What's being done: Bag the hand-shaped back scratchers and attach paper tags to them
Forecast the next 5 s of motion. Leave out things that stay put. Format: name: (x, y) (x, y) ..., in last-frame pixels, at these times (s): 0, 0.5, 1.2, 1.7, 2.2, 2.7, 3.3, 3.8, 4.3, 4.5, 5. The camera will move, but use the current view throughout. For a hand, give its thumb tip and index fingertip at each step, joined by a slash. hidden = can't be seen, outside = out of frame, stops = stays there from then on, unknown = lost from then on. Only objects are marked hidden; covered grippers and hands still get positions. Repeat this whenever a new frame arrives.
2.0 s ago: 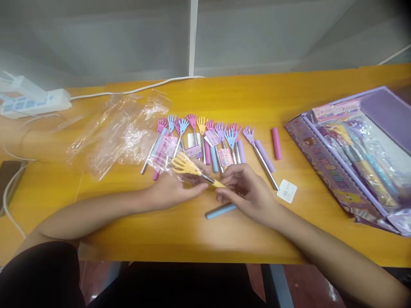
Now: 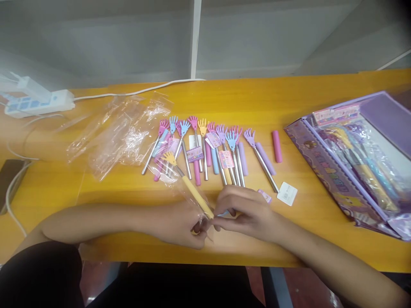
yellow hand-shaped back scratcher: (187, 183) (189, 178) (190, 161) (190, 159) (196, 160) (200, 161) (197, 158) stops
clear plastic bag: (182, 184) (184, 180) (184, 161) (184, 158) (190, 150) (194, 151) (193, 155) (191, 149) (191, 150) (191, 150) (191, 146)
left hand: (198, 240)/(197, 236) (199, 232)/(196, 227) (210, 188)/(207, 200) (205, 180)/(209, 186) (211, 190)/(211, 194) (212, 193)/(214, 194) (208, 184)/(209, 186) (211, 189)/(214, 193) (211, 190)/(214, 190) (212, 197)/(214, 192) (213, 198)/(214, 195)
right hand: (212, 223)/(219, 219) (218, 214)/(198, 199) (224, 202)/(212, 204) (217, 218)/(216, 220) (213, 206)/(212, 204) (209, 202)/(211, 189) (213, 206)/(208, 201) (211, 198)/(215, 197) (213, 194)/(219, 197) (212, 195)/(219, 196) (210, 194)/(218, 193)

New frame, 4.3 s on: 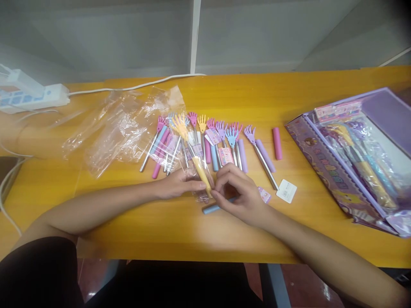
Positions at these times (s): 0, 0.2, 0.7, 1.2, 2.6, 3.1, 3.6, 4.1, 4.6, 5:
yellow hand-shaped back scratcher: (195, 157) (195, 157) (194, 156) (197, 159) (199, 161) (203, 162) (204, 163) (206, 171) (207, 179) (220, 196)
clear plastic bag: (189, 146) (190, 146) (190, 142) (191, 143) (193, 141) (196, 143) (197, 147) (200, 159) (201, 167) (222, 188)
left hand: (210, 187)/(213, 187) (211, 194)/(213, 190) (211, 196)/(213, 192) (212, 203)/(216, 196) (211, 200)/(217, 197) (210, 191)/(215, 201) (212, 194)/(211, 203) (214, 204)/(210, 216) (210, 212)/(206, 223) (199, 229)/(193, 232)
right hand: (212, 192)/(218, 195) (211, 192)/(218, 194) (209, 192)/(217, 190) (209, 192)/(218, 191) (210, 193)/(222, 192) (211, 190)/(220, 190) (215, 189)/(218, 192) (214, 201)/(227, 212) (214, 204)/(223, 214) (227, 176)/(227, 179)

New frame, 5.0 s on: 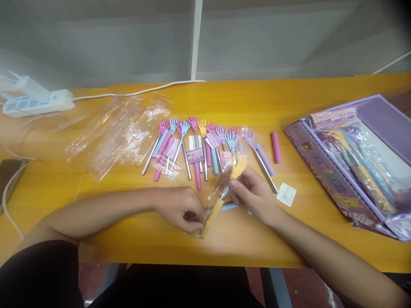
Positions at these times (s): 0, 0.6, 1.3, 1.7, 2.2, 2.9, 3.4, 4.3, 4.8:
yellow hand-shaped back scratcher: (222, 199) (216, 218) (215, 219) (216, 224) (217, 225) (218, 229) (219, 234) (209, 232) (210, 230)
clear plastic bag: (223, 191) (215, 209) (213, 214) (214, 217) (215, 219) (215, 222) (216, 227) (207, 225) (206, 222)
left hand: (200, 232)/(195, 235) (202, 176)/(210, 157) (203, 173)/(209, 167) (205, 176)/(208, 171) (205, 174)/(205, 171) (203, 172)/(198, 179) (196, 167)/(197, 171) (199, 174)/(207, 185) (204, 179)/(212, 163)
right hand: (228, 179)/(228, 182) (210, 208)/(218, 206) (212, 194)/(210, 182) (216, 189)/(214, 180) (216, 189)/(216, 183) (214, 196)/(212, 187) (212, 202)/(213, 193) (210, 201)/(211, 190) (220, 184)/(219, 178)

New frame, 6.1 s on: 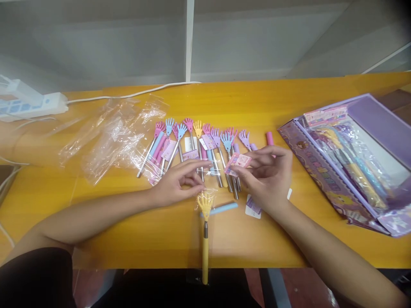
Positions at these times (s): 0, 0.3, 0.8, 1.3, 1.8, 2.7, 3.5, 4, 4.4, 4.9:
yellow hand-shaped back scratcher: (205, 236) (202, 239) (199, 241) stops
clear plastic bag: (203, 226) (202, 230) (198, 232) (198, 231) (197, 231) (195, 232) stops
pink paper tag: (238, 163) (231, 170) (228, 172) (223, 173) (217, 174) (215, 178) (213, 181) stops
left hand: (203, 190)/(212, 165) (204, 195)/(217, 169) (204, 196)/(220, 169) (205, 193)/(218, 166) (204, 195)/(216, 166) (204, 198)/(215, 168) (205, 198)/(217, 168) stops
right hand: (233, 169)/(256, 157) (228, 175)/(234, 164) (232, 175)/(236, 154) (233, 175)/(230, 164) (227, 177)/(220, 159) (225, 181)/(220, 175) (226, 181)/(216, 176) (227, 182)/(215, 176) stops

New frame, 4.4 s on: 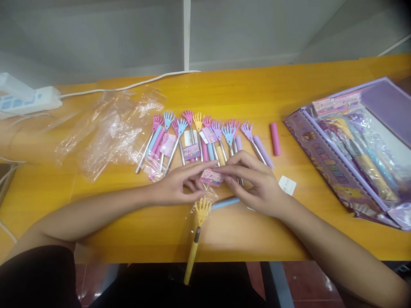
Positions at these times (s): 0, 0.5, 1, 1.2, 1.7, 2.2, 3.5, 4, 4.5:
yellow hand-shaped back scratcher: (196, 240) (197, 239) (198, 229) (198, 230) (198, 232) (196, 233) (200, 235) (195, 237) (194, 236)
left hand: (205, 196)/(218, 162) (205, 197)/(219, 163) (204, 194)/(219, 158) (203, 194)/(218, 157) (203, 194)/(217, 156) (199, 195)/(215, 152) (208, 193)/(217, 160) (209, 188)/(217, 182) (210, 187)/(218, 179)
right hand: (228, 179)/(214, 171) (230, 178)/(215, 171) (230, 178)/(214, 170) (228, 179)/(212, 172) (226, 180)/(210, 171) (223, 181)/(208, 171) (223, 172)/(219, 169) (219, 185)/(211, 179) (216, 187)/(207, 178)

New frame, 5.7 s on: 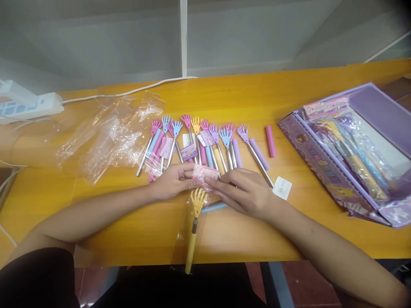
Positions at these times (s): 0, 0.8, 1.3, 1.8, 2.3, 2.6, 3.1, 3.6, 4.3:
yellow hand-shaped back scratcher: (194, 230) (195, 237) (195, 243) (196, 244) (198, 241) (198, 241) (218, 232) (214, 205) (353, 132)
clear plastic bag: (192, 221) (194, 228) (194, 235) (194, 235) (197, 232) (197, 233) (215, 223) (213, 196) (353, 107)
pink paper tag: (205, 175) (207, 182) (205, 189) (204, 188) (203, 184) (204, 183) (213, 176) (218, 151) (371, 30)
left hand: (206, 183)/(211, 174) (208, 193)/(214, 181) (207, 189)/(201, 193) (202, 187)/(197, 192) (200, 182)/(202, 187) (208, 188)/(201, 190) (204, 184)/(213, 175) (207, 194)/(205, 194) (199, 181)/(205, 192)
right hand: (215, 191)/(206, 182) (215, 184)/(226, 196) (209, 193)/(218, 201) (209, 193)/(218, 203) (211, 188)/(225, 200) (210, 189)/(224, 201) (224, 173)/(229, 187) (225, 171)/(222, 174) (353, 125)/(333, 127)

